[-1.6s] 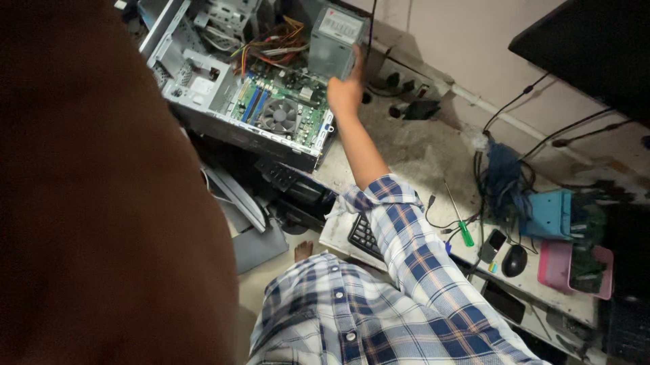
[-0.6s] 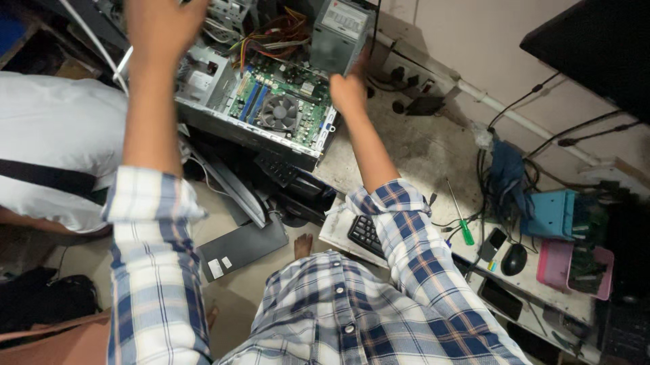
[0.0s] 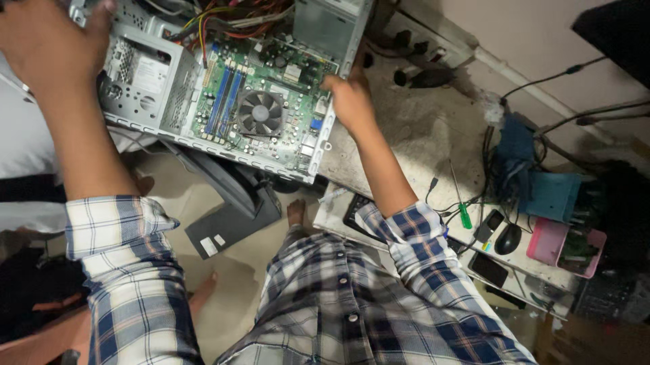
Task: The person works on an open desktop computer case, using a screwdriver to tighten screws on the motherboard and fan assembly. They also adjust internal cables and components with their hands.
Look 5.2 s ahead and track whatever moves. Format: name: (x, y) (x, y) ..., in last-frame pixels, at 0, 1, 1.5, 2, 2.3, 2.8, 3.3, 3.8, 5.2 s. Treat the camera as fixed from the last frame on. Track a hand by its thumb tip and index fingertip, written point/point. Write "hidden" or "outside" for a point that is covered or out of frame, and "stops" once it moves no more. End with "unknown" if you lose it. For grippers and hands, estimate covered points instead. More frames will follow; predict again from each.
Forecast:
open desktop computer case: (208, 66) (308, 155) (396, 211) (392, 195) (396, 199) (389, 189) (397, 190) (411, 195) (417, 206)
green-handled screwdriver: (461, 203) (461, 203) (461, 203) (461, 203) (461, 203) (458, 223) (463, 249) (463, 249) (537, 316)
left hand: (100, 20)/(59, 3) (202, 137)/(168, 139) (322, 199)/(296, 199) (327, 183)/(298, 179) (330, 180)/(302, 176) (320, 198)/(309, 159) (323, 199)/(316, 160) (341, 197)/(328, 160) (398, 245)/(394, 230)
right hand: (328, 81)/(337, 59) (390, 186)/(403, 150) (453, 240)/(465, 214) (445, 228)/(459, 207) (445, 232)/(470, 202) (461, 243)/(466, 234) (451, 254)/(466, 249) (466, 268)/(468, 268) (539, 324)/(545, 323)

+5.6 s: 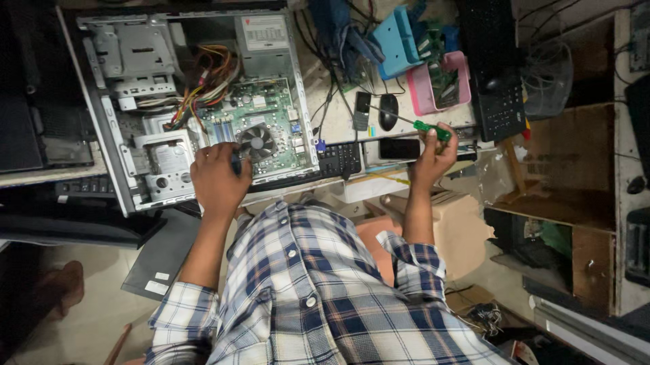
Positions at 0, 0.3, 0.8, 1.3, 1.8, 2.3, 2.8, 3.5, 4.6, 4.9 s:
green-handled screwdriver: (414, 124) (415, 130) (377, 117) (370, 112) (283, 156) (326, 129) (303, 144) (296, 144) (383, 118) (466, 143)
left hand: (246, 160)/(234, 149) (247, 159)/(235, 151) (245, 159)/(231, 151) (255, 158)/(249, 150) (272, 156)/(272, 151) (269, 150)/(266, 145) (270, 153)/(267, 148) (269, 150)/(266, 145) (272, 141)/(271, 136) (275, 141)/(275, 137)
right hand: (433, 131)/(438, 125) (426, 119)/(430, 114) (373, 122)/(381, 122) (356, 110)/(359, 107) (276, 156)/(279, 150) (347, 136)/(363, 112) (322, 136)/(330, 116) (301, 143)/(325, 113) (385, 115)/(414, 101) (469, 130)/(464, 137)

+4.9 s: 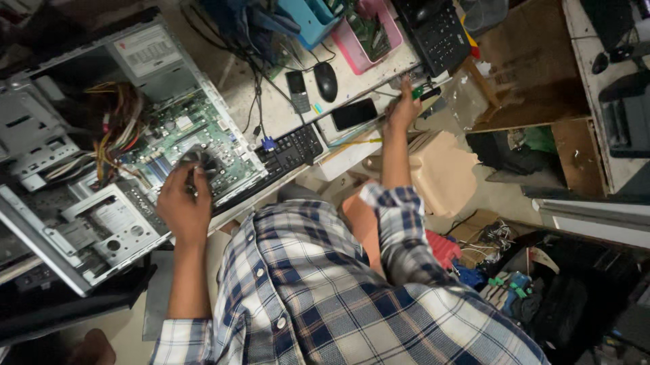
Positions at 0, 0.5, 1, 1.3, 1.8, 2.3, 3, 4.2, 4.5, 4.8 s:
green-handled screwdriver: (404, 94) (395, 114) (395, 125) (405, 123) (413, 119) (412, 139) (358, 138) (308, 134) (311, 132) (315, 126)
clear plastic box of screws: (406, 81) (406, 81) (410, 81) (411, 87) (413, 93) (404, 108) (319, 123) (261, 125) stops
left hand: (197, 169)/(196, 164) (204, 167)/(198, 166) (210, 164)/(202, 162) (211, 164)/(203, 163) (207, 165)/(199, 164) (207, 165)/(199, 161) (215, 177)/(212, 174) stops
right hand: (405, 79)/(404, 88) (404, 86)/(398, 93) (404, 97)/(399, 101) (408, 107)/(403, 110) (411, 108)/(406, 109) (407, 134)/(403, 132) (347, 139)/(348, 143) (292, 128)/(294, 132) (295, 124)/(297, 128) (301, 118)/(301, 122)

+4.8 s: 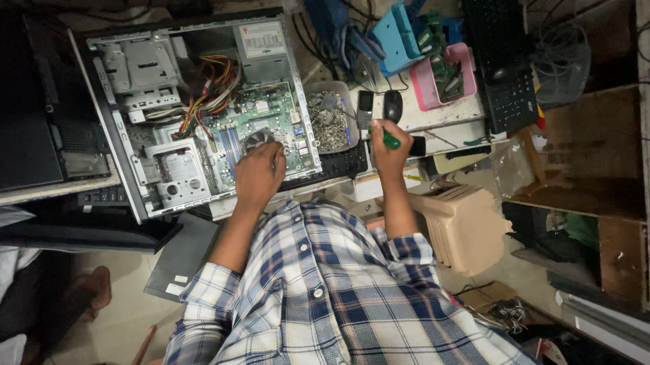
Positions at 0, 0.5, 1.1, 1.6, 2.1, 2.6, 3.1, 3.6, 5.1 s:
green-handled screwdriver: (379, 134) (364, 135) (375, 134) (349, 142) (360, 127) (337, 110) (341, 114) (368, 87) (362, 95)
right hand: (369, 123)/(367, 127) (357, 127)/(357, 128) (383, 128)/(374, 128) (341, 134)/(341, 131) (348, 123)/(347, 119) (321, 118)/(323, 114) (333, 121)/(341, 121) (359, 91)/(352, 96) (353, 104)/(349, 98)

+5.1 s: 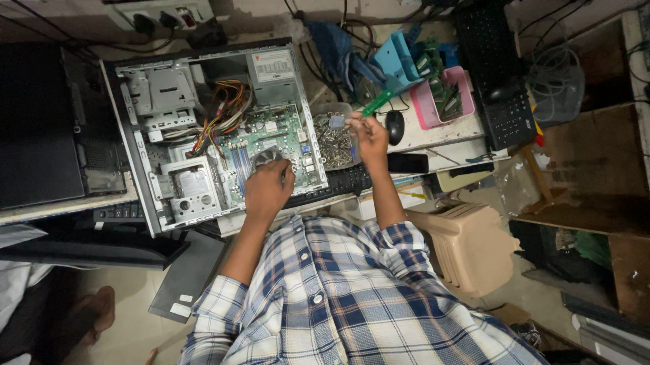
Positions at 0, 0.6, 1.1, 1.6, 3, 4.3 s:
right hand: (355, 122)/(351, 116) (348, 126)/(349, 121) (362, 118)/(362, 111) (365, 121)/(364, 113) (355, 127)/(351, 120) (359, 121)/(356, 115)

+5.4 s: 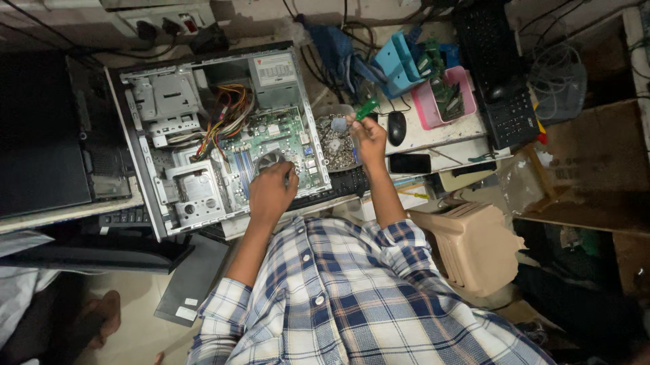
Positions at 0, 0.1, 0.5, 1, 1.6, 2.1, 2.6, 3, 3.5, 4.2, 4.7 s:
green-handled screwdriver: (359, 117) (356, 120) (363, 113) (377, 106) (368, 107) (371, 109) (373, 107) (381, 105) (367, 101) (367, 103) (365, 115)
right hand: (354, 124)/(352, 118) (352, 124)/(353, 122) (357, 122)/(358, 116) (369, 112)/(369, 106) (365, 114)/(364, 110) (365, 115)/(366, 111) (365, 113)/(367, 110) (374, 111)/(377, 108) (361, 111)/(361, 103) (357, 114)/(356, 111) (357, 119)/(359, 113)

